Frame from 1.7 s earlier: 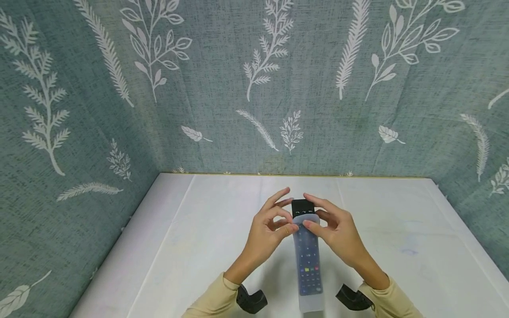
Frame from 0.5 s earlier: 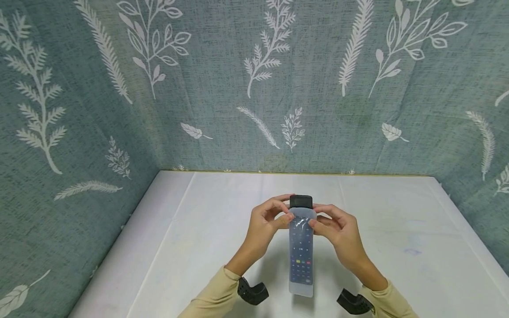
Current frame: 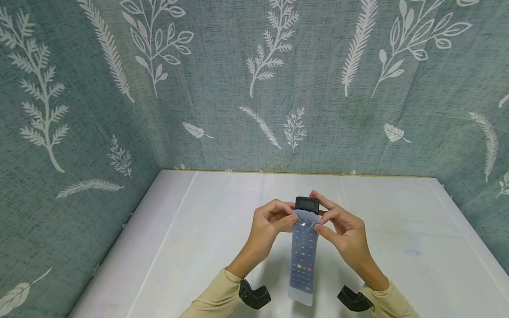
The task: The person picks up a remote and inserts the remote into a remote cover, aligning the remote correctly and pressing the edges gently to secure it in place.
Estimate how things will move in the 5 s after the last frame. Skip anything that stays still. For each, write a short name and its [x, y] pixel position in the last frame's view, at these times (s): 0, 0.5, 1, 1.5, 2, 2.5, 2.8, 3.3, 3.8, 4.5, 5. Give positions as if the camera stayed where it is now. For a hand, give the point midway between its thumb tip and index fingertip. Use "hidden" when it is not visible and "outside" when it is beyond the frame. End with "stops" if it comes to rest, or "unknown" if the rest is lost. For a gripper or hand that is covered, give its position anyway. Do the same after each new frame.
black remote control: [304, 246] [310, 255] [308, 249] [311, 247] [310, 247] [305, 250] [303, 249] [305, 246] [310, 251] [312, 257] [310, 246]

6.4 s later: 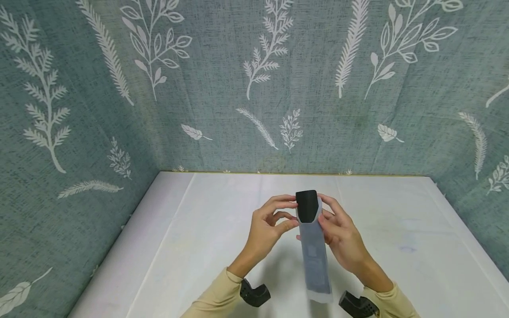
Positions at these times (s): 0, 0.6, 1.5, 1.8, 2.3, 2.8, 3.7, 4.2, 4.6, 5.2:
black remote control: [313, 243] [314, 254] [308, 258] [306, 261] [307, 256] [306, 258] [301, 259] [304, 257] [311, 255] [303, 253]
translucent silicone remote cover: [314, 252] [316, 260] [309, 264] [307, 267] [308, 263] [306, 265] [300, 266] [303, 264] [312, 262] [303, 261]
left hand: [291, 213] [285, 230] [285, 228] [283, 225] [285, 224] [285, 226] [290, 224] [290, 219] [293, 222] [305, 227]
right hand: [307, 204] [305, 212] [302, 217] [298, 221] [307, 217] [310, 229] [308, 226] [310, 226] [310, 226] [302, 228]

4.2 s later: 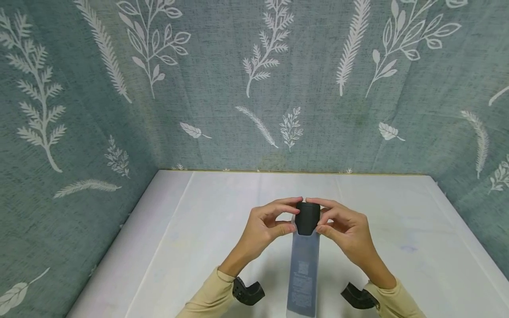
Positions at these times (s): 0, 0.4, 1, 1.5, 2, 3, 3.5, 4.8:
left hand: [291, 220] [293, 222] [306, 228] [301, 224] [299, 223] [294, 221] [297, 225] [294, 222]
right hand: [310, 226] [311, 226] [303, 228] [302, 220] [302, 218] [309, 221] [308, 220] [313, 220]

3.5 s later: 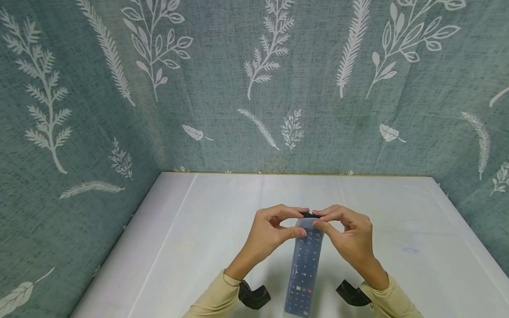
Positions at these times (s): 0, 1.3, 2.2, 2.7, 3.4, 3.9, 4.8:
black remote control: [306, 263] [310, 251] [314, 260] [315, 244] [316, 251] [311, 258] [310, 237]
translucent silicone remote cover: [305, 268] [310, 258] [313, 262] [316, 249] [315, 256] [311, 259] [310, 240]
left hand: [297, 226] [295, 222] [300, 217] [298, 209] [298, 218] [298, 210] [296, 200]
right hand: [309, 220] [313, 221] [319, 217] [317, 211] [316, 213] [314, 211] [312, 202]

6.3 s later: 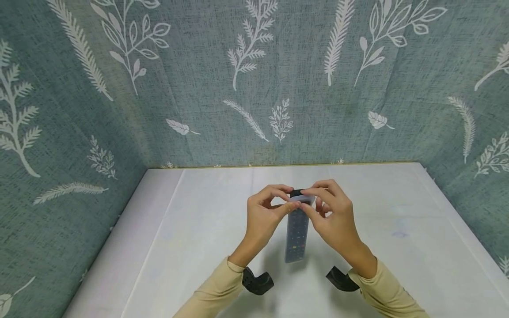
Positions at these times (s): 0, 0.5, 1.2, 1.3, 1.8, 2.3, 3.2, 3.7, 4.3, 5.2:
black remote control: [297, 227] [297, 231] [293, 245] [295, 246] [293, 249] [302, 255] [303, 259] [300, 249] [296, 234] [296, 233]
translucent silicone remote cover: [297, 230] [296, 235] [293, 250] [294, 252] [292, 254] [302, 260] [303, 262] [301, 254] [296, 239] [296, 237]
left hand: [288, 202] [289, 204] [290, 208] [290, 210] [284, 211] [289, 215] [284, 224] [282, 220] [282, 212] [278, 211]
right hand: [294, 199] [303, 201] [302, 211] [302, 216] [307, 221] [307, 214] [304, 220] [302, 216] [300, 212] [295, 214]

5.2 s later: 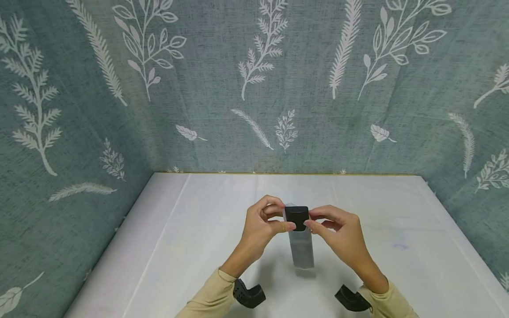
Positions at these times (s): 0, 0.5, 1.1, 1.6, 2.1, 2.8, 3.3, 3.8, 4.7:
black remote control: [300, 238] [303, 237] [307, 236] [299, 233] [297, 233] [308, 239] [308, 238] [306, 238] [310, 239]
translucent silicone remote cover: [301, 242] [303, 241] [307, 240] [299, 236] [296, 236] [308, 242] [309, 241] [307, 241] [311, 241]
left hand: [283, 216] [286, 218] [296, 221] [293, 223] [294, 223] [298, 219] [298, 216] stops
right hand: [300, 219] [304, 219] [312, 216] [307, 213] [305, 214] [310, 212] [305, 216] [305, 213] [307, 211]

